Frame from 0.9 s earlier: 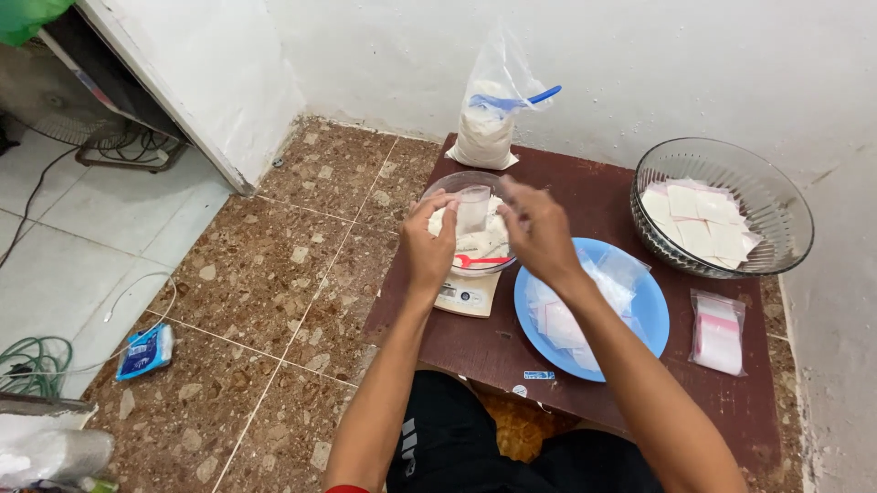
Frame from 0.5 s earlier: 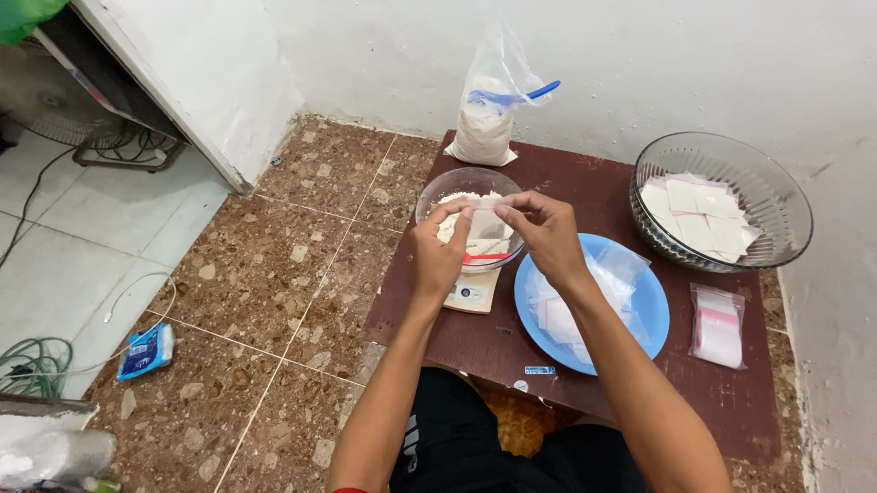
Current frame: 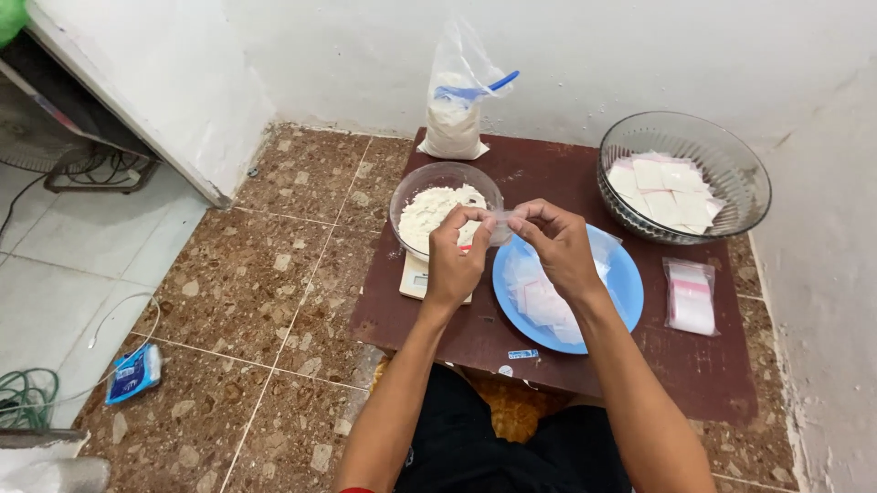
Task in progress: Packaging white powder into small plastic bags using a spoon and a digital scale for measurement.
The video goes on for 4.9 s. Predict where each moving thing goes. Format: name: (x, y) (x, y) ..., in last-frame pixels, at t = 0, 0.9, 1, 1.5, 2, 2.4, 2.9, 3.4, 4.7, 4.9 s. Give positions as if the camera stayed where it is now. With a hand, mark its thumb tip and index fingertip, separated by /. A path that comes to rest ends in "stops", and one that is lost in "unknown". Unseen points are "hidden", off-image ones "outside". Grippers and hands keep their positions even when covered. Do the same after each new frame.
small clear zip bag of white powder: (500, 227) (570, 273) (566, 273) (580, 293) (563, 301) (565, 308) (570, 311) (577, 318) (602, 335) (603, 340)
left hand: (489, 219)/(493, 219) (567, 279)/(568, 271) (564, 280)/(564, 272) (589, 322)/(579, 298) (580, 329)/(565, 306) (572, 328)/(554, 308) (570, 330)/(552, 309) (568, 334)/(559, 318) (615, 363)/(611, 358) (612, 362)/(608, 365)
right hand: (504, 221)/(505, 221) (606, 267)/(602, 253) (605, 287)/(601, 275) (592, 314)/(587, 316) (579, 324)/(572, 327) (584, 331)/(576, 338) (591, 332)/(592, 328) (585, 328)/(584, 325) (605, 331)/(593, 326) (606, 333)/(599, 327)

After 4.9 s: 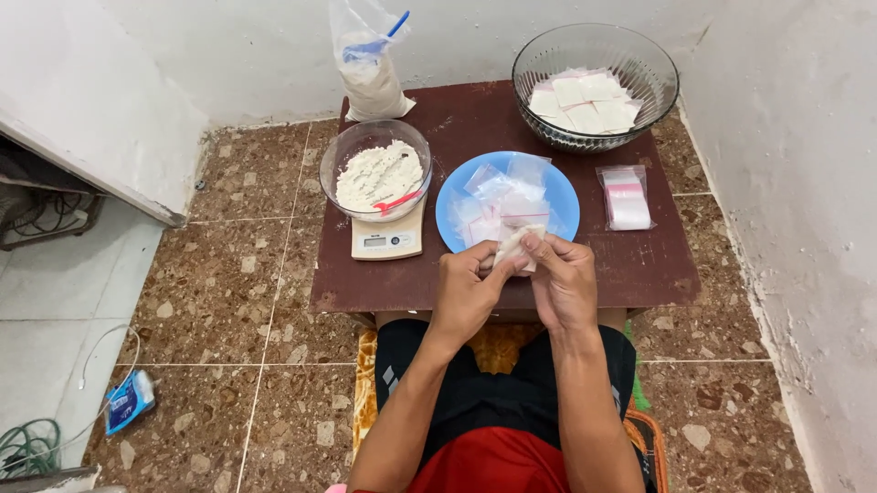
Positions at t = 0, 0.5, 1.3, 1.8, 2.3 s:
small clear zip bag of white powder: (521, 242) (518, 249) (515, 256) (511, 261) (507, 260)
left hand: (525, 257)/(523, 261) (520, 263)/(521, 258) stops
right hand: (527, 238)/(521, 235) (531, 237)/(525, 234) (528, 230)/(520, 232) (508, 253)/(508, 251) (511, 234)/(507, 238)

